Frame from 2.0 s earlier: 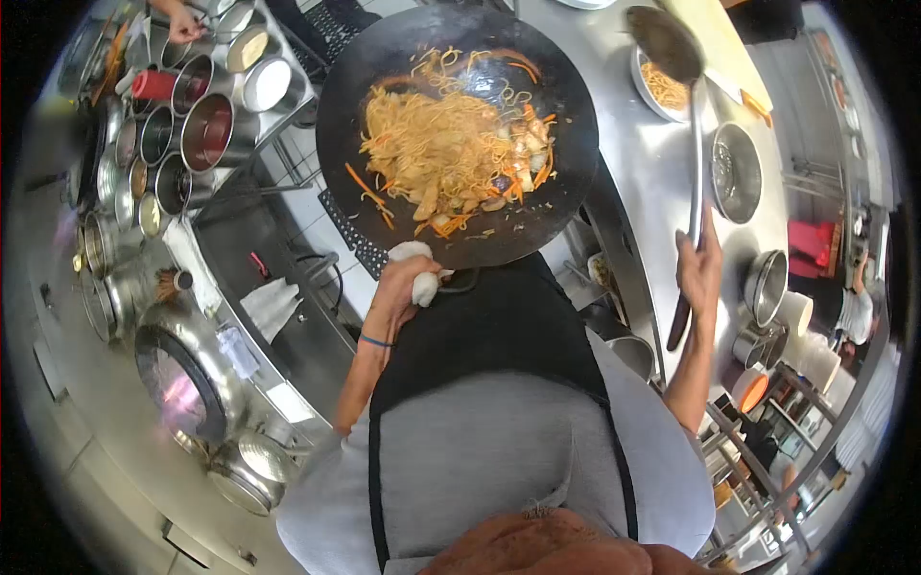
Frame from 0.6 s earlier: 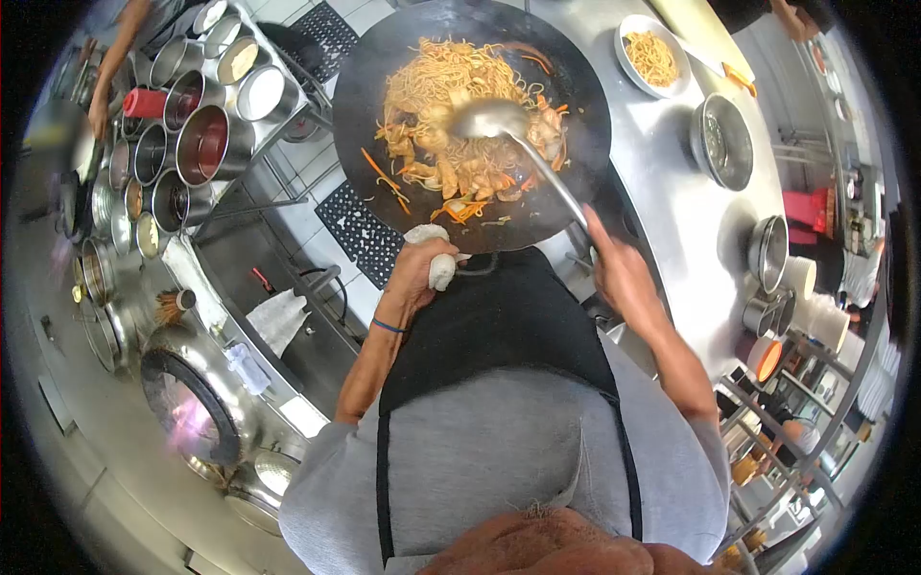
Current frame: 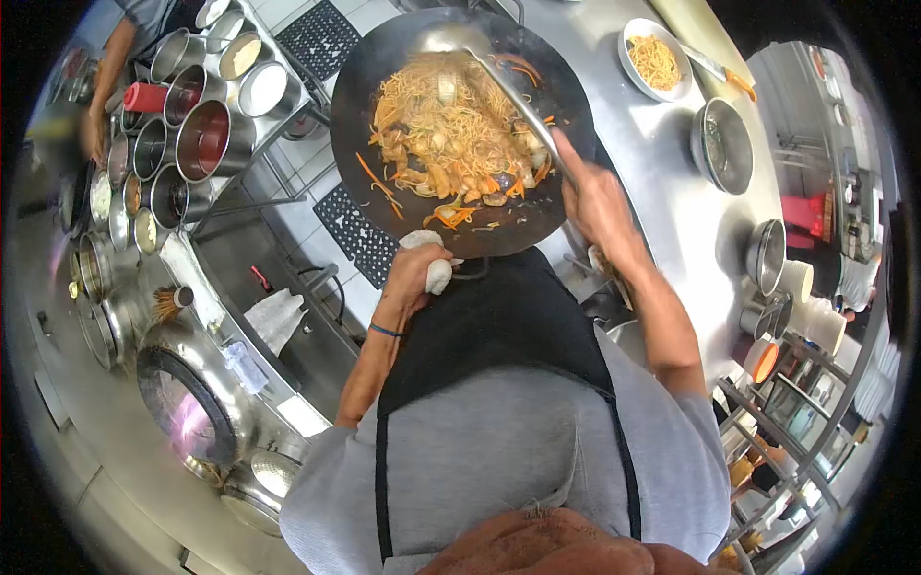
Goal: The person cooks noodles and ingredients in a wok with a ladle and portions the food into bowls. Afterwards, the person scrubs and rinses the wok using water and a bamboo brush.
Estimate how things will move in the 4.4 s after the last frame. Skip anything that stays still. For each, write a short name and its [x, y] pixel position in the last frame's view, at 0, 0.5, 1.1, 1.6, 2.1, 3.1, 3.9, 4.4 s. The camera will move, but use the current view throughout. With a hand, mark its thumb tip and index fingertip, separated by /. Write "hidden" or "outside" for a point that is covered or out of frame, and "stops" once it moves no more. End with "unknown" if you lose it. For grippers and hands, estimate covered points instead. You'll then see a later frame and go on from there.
black wok: [462, 134] [448, 133] [424, 155] [433, 143] [449, 138] [429, 118] [469, 65] [462, 74]
long steel ladle with dark wooden grip: [527, 112] [560, 148] [490, 193] [529, 189] [548, 199] [608, 194] [803, 41] outside
small white cloth: [432, 263] [432, 264] [416, 283] [418, 268] [420, 267] [384, 244] [421, 198] [443, 209]
left hand: [446, 251]/[447, 252] [443, 260]/[444, 261] [427, 269]/[428, 271] [430, 257]/[432, 258] [432, 254]/[436, 254] [396, 229]/[401, 233] [435, 183]/[437, 185] [455, 194]/[458, 197]
right hand: [577, 186]/[558, 133] [561, 183]/[570, 148] [530, 199]/[494, 197] [552, 212]/[533, 196] [573, 245]/[555, 212] [660, 270]/[620, 217] [808, 37]/[791, 20] [673, 1]/[684, 12]

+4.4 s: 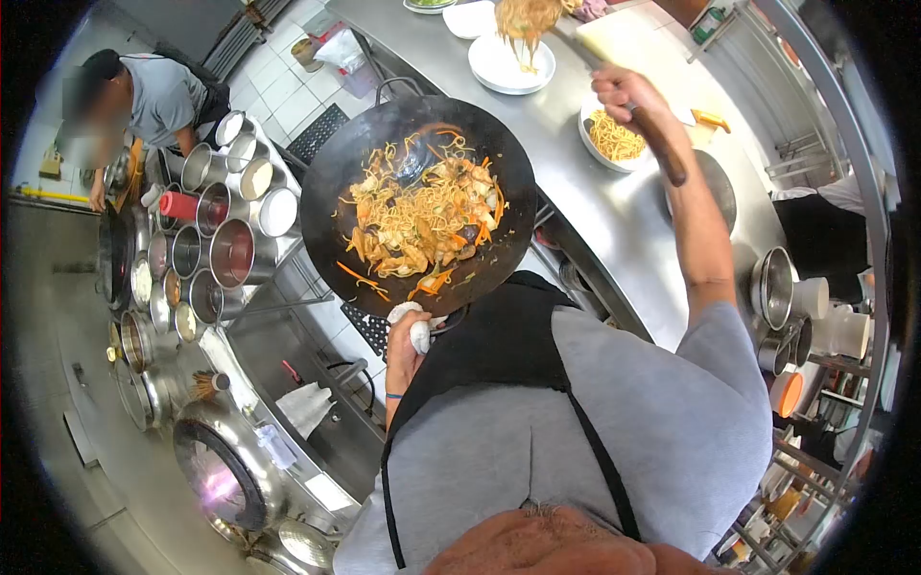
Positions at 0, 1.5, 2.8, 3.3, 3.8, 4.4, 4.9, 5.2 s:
black wok: [417, 207] [413, 222] [439, 252] [435, 240] [461, 205] [471, 197] stops
long steel ladle with dark wooden grip: [590, 60] [534, 226] [552, 309] [545, 305] [670, 269] [755, 204] [722, 191] [710, 186]
small white cloth: [414, 326] [414, 328] [410, 351] [403, 347] [408, 329] [419, 320] [432, 326] [428, 326]
left hand: [423, 313]/[426, 315] [419, 314]/[422, 316] [423, 338]/[424, 339] [414, 333]/[417, 331] [420, 316]/[422, 314] [429, 310]/[430, 315] [441, 311]/[445, 314] [437, 312]/[440, 314]
right hand: [596, 72]/[608, 81] [547, 263]/[546, 229] [564, 348]/[556, 314] [570, 339]/[564, 330] [706, 336]/[669, 289] [766, 233]/[757, 228] [732, 216]/[733, 220] [714, 207]/[717, 211]

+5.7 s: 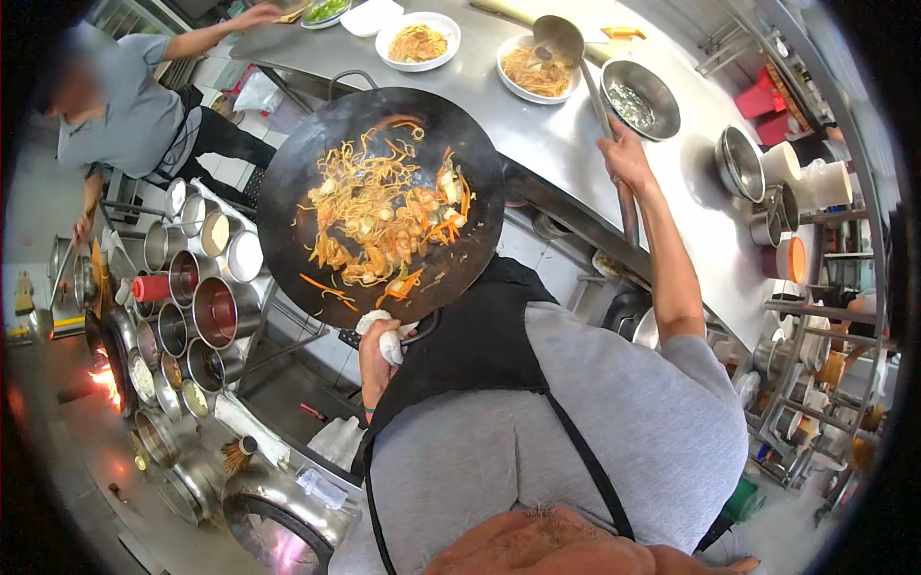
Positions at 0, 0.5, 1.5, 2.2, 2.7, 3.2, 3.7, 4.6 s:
black wok: [381, 208] [371, 213] [367, 219] [364, 220] [377, 238] [383, 213] [380, 187] [387, 171]
long steel ladle with dark wooden grip: [599, 109] [601, 112] [473, 175] [468, 260] [451, 288] [487, 242] [505, 170] [498, 42]
small white cloth: [386, 338] [389, 332] [397, 329] [408, 323] [397, 339] [393, 326] [392, 316] [418, 291]
left hand: [388, 321]/[393, 319] [393, 316]/[396, 317] [399, 313]/[401, 315] [408, 312]/[413, 315] [401, 323]/[403, 327] [397, 310]/[399, 312] [396, 297]/[402, 296] [419, 273]/[422, 272]
right hand: [600, 142]/[606, 116] [600, 144]/[608, 112] [507, 204]/[484, 169] [485, 289]/[472, 270] [490, 298]/[467, 292] [518, 265]/[497, 248] [551, 185]/[520, 177] [506, 61]/[504, 43]

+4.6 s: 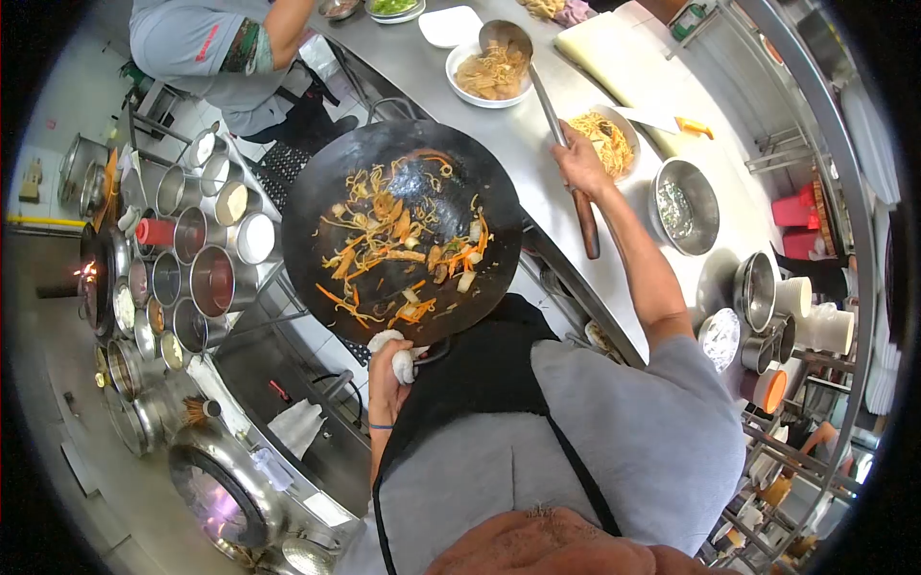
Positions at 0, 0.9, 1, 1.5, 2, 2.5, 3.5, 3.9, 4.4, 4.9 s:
black wok: [401, 234] [410, 237] [401, 246] [375, 271] [397, 291] [455, 270] [457, 253] [446, 260] [446, 267] [473, 260]
long steel ladle with dark wooden grip: [553, 122] [555, 145] [552, 168] [499, 294] [449, 353] [623, 269] [642, 191] [527, 213] [526, 280] [550, 285]
small white cloth: [399, 356] [408, 366] [407, 369] [402, 365] [406, 378] [431, 399] [472, 376] [471, 369] [456, 365] [462, 373]
left hand: [404, 341]/[407, 339] [412, 349]/[411, 347] [409, 354]/[410, 350] [404, 352]/[404, 356] [409, 366]/[408, 366] [437, 381]/[438, 378] [473, 357]/[471, 354] [473, 351]/[473, 353] [459, 347]/[460, 351] [468, 351]/[464, 355]
right hand: [554, 149]/[559, 123] [562, 179]/[565, 146] [568, 208]/[566, 172] [516, 323]/[514, 296] [488, 371]/[472, 363] [654, 311]/[629, 284] [649, 227]/[644, 200] [546, 241]/[533, 216] [555, 300]/[533, 284] [589, 304]/[567, 299]

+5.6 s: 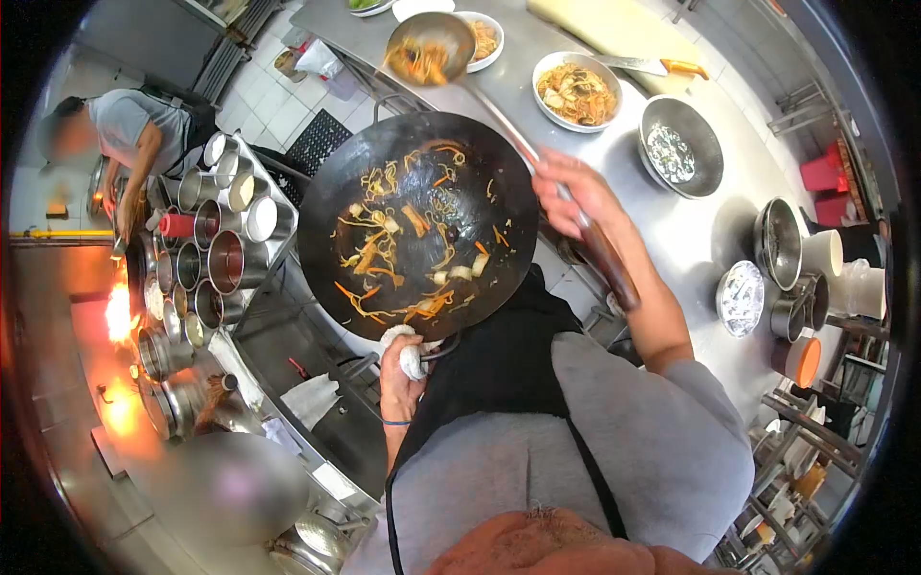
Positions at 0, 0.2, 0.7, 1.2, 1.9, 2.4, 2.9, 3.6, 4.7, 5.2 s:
black wok: [419, 229] [421, 240] [424, 248] [458, 181] [486, 68] outside outside outside outside outside
long steel ladle with dark wooden grip: [518, 141] [510, 83] [518, 68] [539, 187] [605, 163] [569, 101] [569, 92] [662, 143] [656, 117] [651, 112]
small white cloth: [407, 354] [413, 358] [414, 367] [433, 316] [448, 207] [436, 137] [445, 137] [480, 109] [471, 73] [461, 55]
left hand: [413, 333]/[412, 332] [417, 341]/[416, 338] [422, 347]/[420, 342] [436, 299]/[436, 296] [461, 187]/[460, 189] [450, 122]/[449, 121] [458, 120]/[463, 122] [489, 96]/[486, 99] [480, 60]/[473, 63] [469, 44]/[464, 46]
right hand: [539, 166]/[528, 158] [513, 107]/[508, 94] [524, 100]/[530, 70] [584, 239]/[577, 211] [659, 214]/[650, 183] [616, 159]/[608, 125] [629, 140]/[613, 105] [696, 197]/[691, 167] [681, 170]/[680, 135] [689, 173]/[681, 137]

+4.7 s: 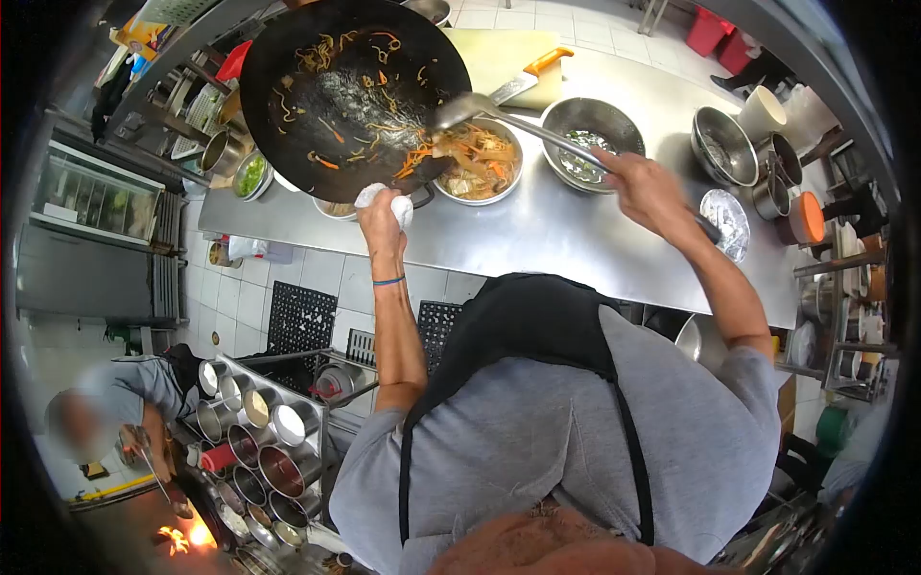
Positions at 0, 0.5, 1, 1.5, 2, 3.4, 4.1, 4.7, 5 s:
black wok: [355, 101] [343, 100] [338, 97] [330, 163] [322, 439] outside stops
long steel ladle with dark wooden grip: [568, 147] [562, 145] [555, 139] [535, 164] [483, 376] [334, 573] outside outside outside
small white cloth: [394, 207] [375, 195] [358, 199] [355, 286] [452, 539] outside outside outside outside
left hand: [394, 191]/[390, 196] [375, 180]/[372, 185] [358, 179]/[353, 183] [355, 263]/[349, 266] [435, 527]/[434, 528] outside outside outside outside
right hand: [615, 177]/[596, 148] [623, 176]/[599, 150] [613, 168]/[580, 137] [604, 216]/[586, 187] [569, 353]/[531, 343] [350, 562]/[344, 557] outside outside outside

